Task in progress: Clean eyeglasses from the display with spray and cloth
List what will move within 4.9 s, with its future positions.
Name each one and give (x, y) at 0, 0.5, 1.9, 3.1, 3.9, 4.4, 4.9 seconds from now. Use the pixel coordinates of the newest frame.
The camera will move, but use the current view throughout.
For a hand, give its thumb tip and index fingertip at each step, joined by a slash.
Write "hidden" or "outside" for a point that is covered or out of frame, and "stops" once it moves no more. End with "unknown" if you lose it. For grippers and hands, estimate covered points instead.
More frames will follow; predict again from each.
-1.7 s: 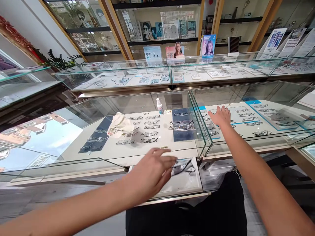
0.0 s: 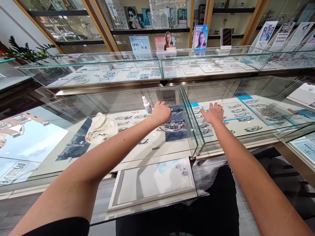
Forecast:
thin-framed eyeglasses: hidden hidden hidden hidden hidden (174, 153) (182, 112)
left hand: (171, 112)/(169, 114) (173, 111)/(171, 113) (175, 125)/(173, 126) unknown

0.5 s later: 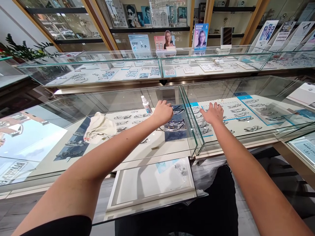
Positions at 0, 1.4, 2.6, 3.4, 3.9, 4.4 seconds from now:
thin-framed eyeglasses: hidden hidden hidden hidden (173, 153) (181, 112)
left hand: (172, 111)/(171, 113) (174, 124)/(172, 126) unknown

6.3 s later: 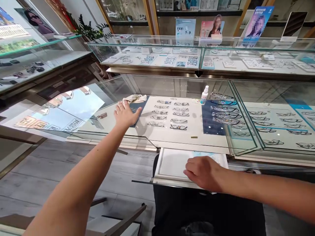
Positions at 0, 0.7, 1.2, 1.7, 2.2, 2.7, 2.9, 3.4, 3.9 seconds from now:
black-framed eyeglasses bunch: (179, 125) (175, 124) (175, 123) (169, 148) (180, 118) (182, 112) (183, 112) (184, 112) (189, 112)
right hand: (184, 170)/(190, 174) (176, 128)/(177, 124) (177, 128)/(178, 127) (177, 149)/(177, 152) (189, 120)/(189, 124) (196, 110)/(194, 114) (193, 112)/(192, 115) (194, 113)/(195, 112) (194, 113)/(195, 111)

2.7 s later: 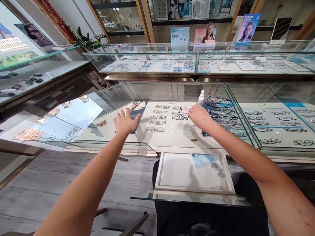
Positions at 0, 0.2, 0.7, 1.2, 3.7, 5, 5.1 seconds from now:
small white spray bottle: (201, 98) (201, 98) (201, 98) (201, 98) (201, 98) (135, 106) (124, 111)
black-framed eyeglasses bunch: (181, 116) (181, 116) (183, 116) (187, 116) (192, 115) stops

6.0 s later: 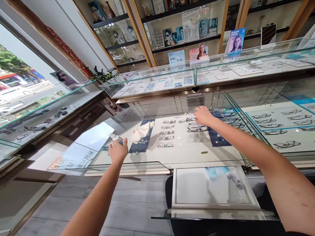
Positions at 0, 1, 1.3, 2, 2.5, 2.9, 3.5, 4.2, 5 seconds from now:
thin metal-framed eyeglasses: (185, 121) (185, 121) (184, 125) (183, 132) (184, 183) (192, 108) (193, 110) (197, 111) (197, 111)
left hand: (126, 139)/(118, 141) (125, 139)/(119, 143) (125, 140)/(118, 143) (125, 139)/(120, 141) (126, 139)/(119, 141) (126, 139)/(118, 142) (125, 139)/(118, 142) (127, 139)/(117, 143) (121, 139)/(99, 150)
right hand: (197, 118)/(196, 118) (184, 139)/(185, 139) unknown

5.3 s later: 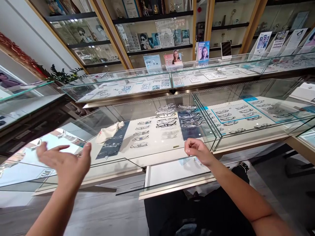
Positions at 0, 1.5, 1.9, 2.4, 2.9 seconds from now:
thin metal-framed eyeglasses: (165, 109) (165, 103) (169, 104) (169, 100) (174, 100)
left hand: (97, 144)/(57, 136) (162, 100)/(162, 105) (166, 102)/(166, 107) (165, 102)/(165, 104) (169, 104)/(169, 106)
right hand: (183, 150)/(187, 151) (169, 104)/(173, 106) (165, 106)/(170, 107) (172, 99)/(173, 103) (170, 102)/(177, 93)

